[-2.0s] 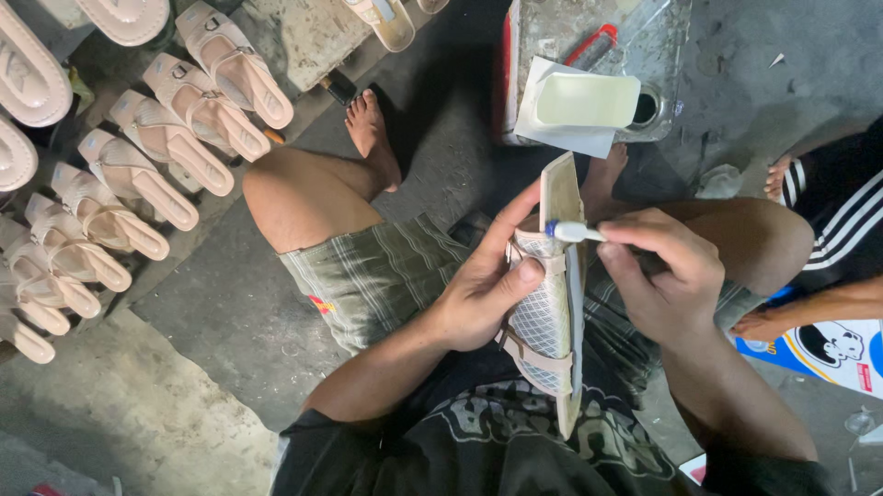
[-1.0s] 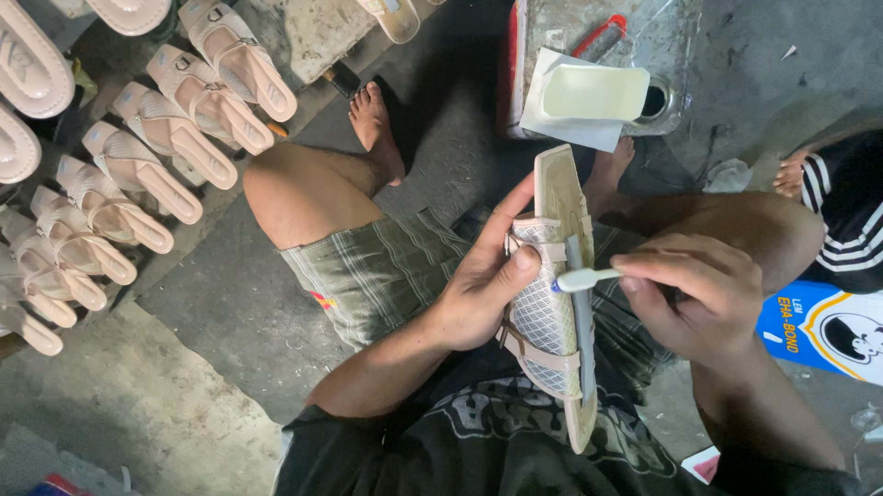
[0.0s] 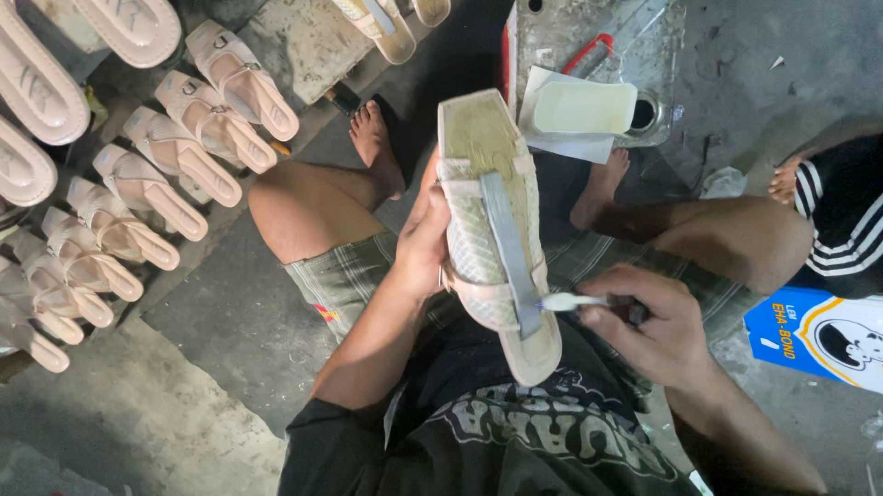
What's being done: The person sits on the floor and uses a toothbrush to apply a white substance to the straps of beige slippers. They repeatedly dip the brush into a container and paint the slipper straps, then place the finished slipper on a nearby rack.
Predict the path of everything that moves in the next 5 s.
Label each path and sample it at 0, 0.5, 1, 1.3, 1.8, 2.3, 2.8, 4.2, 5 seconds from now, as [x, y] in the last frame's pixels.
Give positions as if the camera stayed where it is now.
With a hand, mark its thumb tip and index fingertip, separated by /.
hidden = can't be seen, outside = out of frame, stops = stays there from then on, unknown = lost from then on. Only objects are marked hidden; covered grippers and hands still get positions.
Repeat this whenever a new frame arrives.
white and blue toothbrush: [600, 300] [614, 255] [627, 123] [643, 137] [608, 198] [602, 241] [598, 250] [591, 293] [603, 263]
beige buckle slipper: [497, 237] [531, 141] [473, 178] [481, 177] [555, 211] [546, 207] [541, 202] [534, 186] [546, 179]
left hand: [438, 197]/[460, 133] [460, 230]/[532, 190] [443, 196]/[500, 191] [445, 197]/[510, 199] [517, 247]/[565, 256] [514, 248]/[560, 267] [511, 248]/[552, 279] [502, 241]/[554, 257] [528, 236]/[565, 252]
right hand: [582, 313]/[581, 290] [556, 272]/[550, 242] [628, 128]/[626, 114] [652, 145]/[649, 137] [613, 208]/[617, 190] [612, 233]/[615, 219] [605, 242]/[610, 233] [601, 283]/[602, 272] [614, 262]/[618, 250]

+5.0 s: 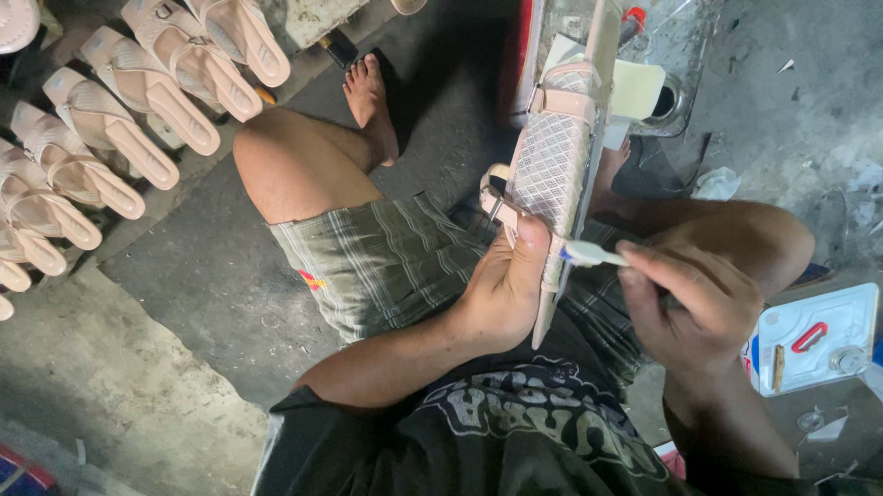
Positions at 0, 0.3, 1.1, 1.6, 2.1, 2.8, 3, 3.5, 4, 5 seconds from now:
white and blue toothbrush: [617, 259] [654, 123] [598, 243] [603, 249] [604, 280] [620, 310] [657, 277] [665, 147] [649, 115] [592, 269]
beige buckle slipper: [561, 165] [525, 188] [520, 161] [525, 175] [507, 167] [520, 173] [557, 163] [550, 176] [512, 178] [535, 180]
left hand: [538, 224]/[570, 243] [490, 196]/[551, 206] [514, 202]/[554, 212] [526, 218]/[560, 233] [509, 209]/[552, 222] [497, 179]/[546, 183] [545, 205]/[564, 216] [540, 211]/[517, 159] [516, 218]/[491, 180] [540, 241]/[547, 231]
right hand: [628, 259]/[635, 246] [658, 128]/[654, 114] [606, 254]/[607, 237] [615, 256]/[616, 244] [611, 278]/[616, 264] [564, 310]/[605, 266] [605, 231]/[637, 232] [649, 161]/[670, 142] [659, 113]/[657, 106] [594, 279]/[599, 263]

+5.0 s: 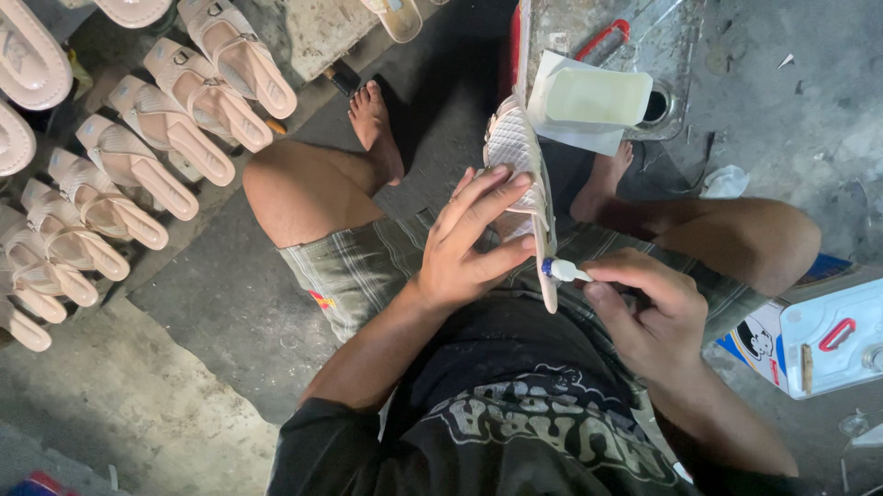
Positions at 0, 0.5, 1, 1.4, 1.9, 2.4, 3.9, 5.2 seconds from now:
white and blue toothbrush: [586, 277] [601, 261] [628, 205] [630, 207] [631, 234] [630, 218] [612, 245] [675, 144]
beige buckle slipper: [524, 193] [550, 219] [555, 263] [545, 281] [544, 286] [548, 290] [544, 274] [538, 265]
left hand: [534, 251]/[538, 242] [554, 255]/[534, 191] [555, 279]/[547, 174] [556, 277]/[545, 158] [549, 267]/[537, 151] [553, 269]/[548, 156] [522, 245]/[545, 215] [524, 254]/[538, 229]
right hand: [590, 287]/[592, 271] [605, 267]/[608, 253] [632, 213]/[638, 198] [634, 209]/[646, 196] [636, 223]/[649, 215] [641, 212]/[641, 198] [618, 252]/[613, 237] [674, 143]/[671, 138]

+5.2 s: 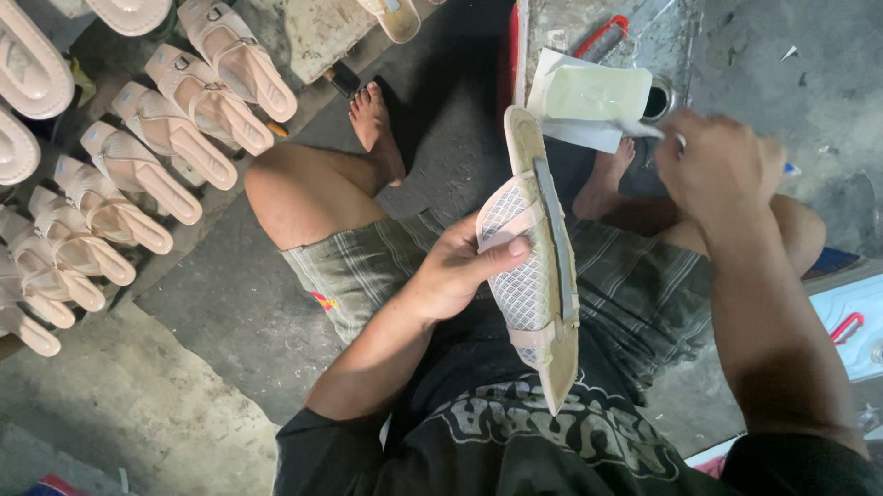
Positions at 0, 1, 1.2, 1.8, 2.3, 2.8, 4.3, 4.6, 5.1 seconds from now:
white and blue toothbrush: [669, 136] [611, 287] [613, 298] [618, 324] [609, 283] [659, 172] [698, 67] stops
beige buckle slipper: [535, 262] [538, 242] [533, 229] [516, 227] [537, 248] [542, 207] [253, 31] [259, 22] [264, 18]
left hand: [521, 251]/[534, 227] [528, 247]/[532, 186] [522, 239]/[525, 188] [494, 220]/[509, 199] [522, 240]/[536, 214] [527, 244]/[524, 191] [305, 48]/[221, 65] [295, 24]/[215, 40] [309, 26]/[226, 46]
right hand: [668, 136]/[665, 131] [615, 291]/[622, 277] [618, 301]/[626, 288] [625, 320]/[633, 307] [615, 282]/[619, 268] [657, 207]/[613, 170] [653, 69]/[672, 75] [653, 61]/[675, 63] [653, 62]/[671, 70]

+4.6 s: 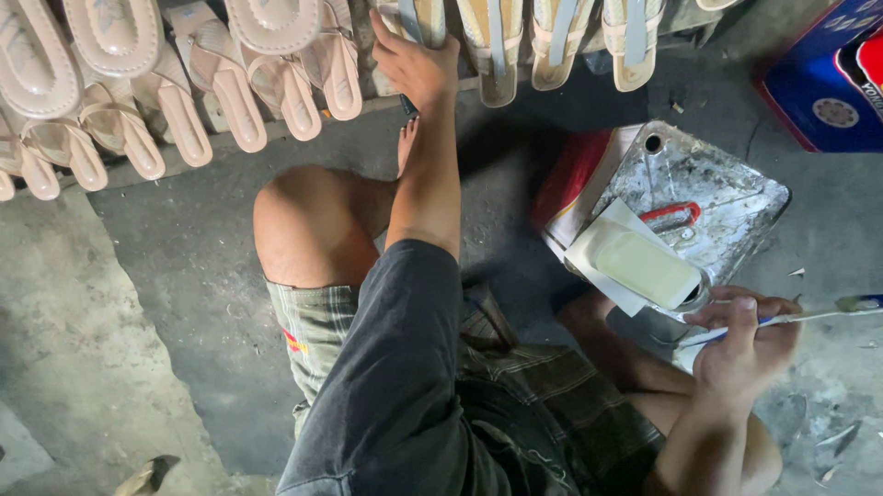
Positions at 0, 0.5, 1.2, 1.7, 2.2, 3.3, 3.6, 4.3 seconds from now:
white and blue toothbrush: [784, 318] [783, 323] [778, 332] [653, 348] [677, 357] [613, 402] [638, 415] [634, 438]
beige buckle slipper: [414, 21] [420, 21] [464, 58] stops
beige buckle slipper: [333, 62] [333, 62] [277, 88] [582, 235] [548, 317] [592, 318] [594, 327] [609, 383]
left hand: [444, 43]/[368, 16] [456, 54]/[373, 26] [336, 98]/[321, 79] [560, 354]/[557, 316] [534, 273]/[573, 252] [584, 390]/[598, 384] [590, 401]/[607, 398] [602, 444]/[631, 416]
right hand: [747, 297]/[758, 304] [746, 296]/[753, 308] [743, 295]/[753, 312] [590, 337]/[614, 345] [650, 352]/[666, 346] [618, 415]/[621, 400] [643, 423]/[656, 415] [634, 440]/[647, 434]

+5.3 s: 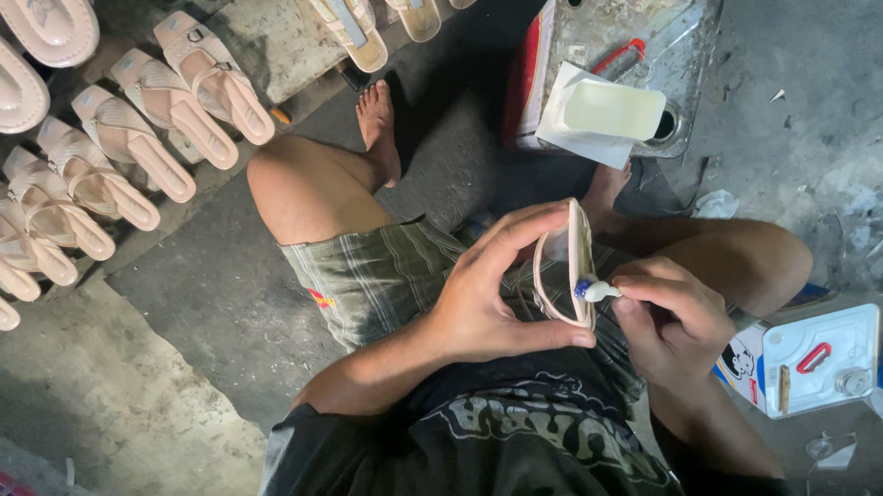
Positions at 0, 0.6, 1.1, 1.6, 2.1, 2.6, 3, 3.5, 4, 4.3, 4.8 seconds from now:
white and blue toothbrush: [613, 291] [625, 298] [666, 141] [671, 178] [614, 251] [617, 248] [615, 294] [618, 251] [596, 257] [622, 323] [593, 268]
beige buckle slipper: [568, 269] [564, 311] [525, 277] [527, 273] [563, 300] [563, 306] [562, 308] [570, 320] [534, 299] [518, 216] [508, 164]
left hand: [582, 342]/[557, 220] [566, 361]/[562, 214] [488, 198]/[538, 208] [489, 205]/[514, 176] [555, 273]/[564, 199] [552, 284]/[562, 207] [542, 265]/[552, 195] [542, 284]/[563, 212] [488, 243]/[522, 193] [454, 181]/[481, 122] [459, 223]/[542, 181]
right hand: [617, 293]/[625, 280] [628, 289]/[639, 282] [662, 150]/[666, 132] [672, 176]/[665, 162] [617, 257]/[627, 247] [630, 250]/[637, 241] [621, 284]/[628, 276] [626, 259]/[633, 247] [609, 262]/[611, 247] [579, 332]/[571, 303] [537, 271]/[536, 248]

